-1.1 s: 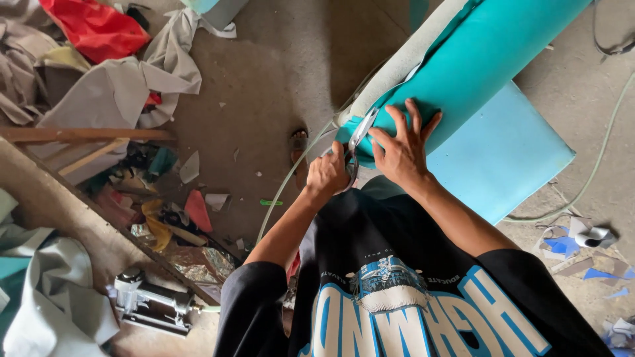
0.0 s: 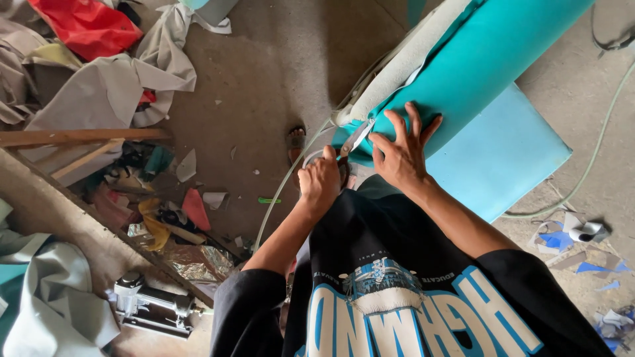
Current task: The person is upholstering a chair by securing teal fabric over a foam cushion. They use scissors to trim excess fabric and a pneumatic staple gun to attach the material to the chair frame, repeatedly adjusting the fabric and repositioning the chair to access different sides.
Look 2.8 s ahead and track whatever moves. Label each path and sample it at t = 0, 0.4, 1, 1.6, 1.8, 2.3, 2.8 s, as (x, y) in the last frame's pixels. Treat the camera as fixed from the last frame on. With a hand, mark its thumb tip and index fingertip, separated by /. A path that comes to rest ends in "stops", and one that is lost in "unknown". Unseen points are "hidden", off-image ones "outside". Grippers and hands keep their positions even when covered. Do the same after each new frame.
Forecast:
metal scissors: (347, 148) (338, 154) (304, 146) (337, 148) (337, 147) (330, 136) (318, 120)
left hand: (337, 167)/(328, 162) (318, 168)/(319, 163) (322, 168)/(316, 163) (314, 159)/(319, 154) (318, 161)/(321, 153) (342, 157)/(338, 154) (340, 135)/(326, 123)
right hand: (377, 142)/(371, 141) (375, 144)/(370, 141) (377, 146)/(370, 141) (378, 144)/(373, 142) (378, 143)/(373, 141) (376, 147)/(371, 144) (374, 135)/(377, 130)

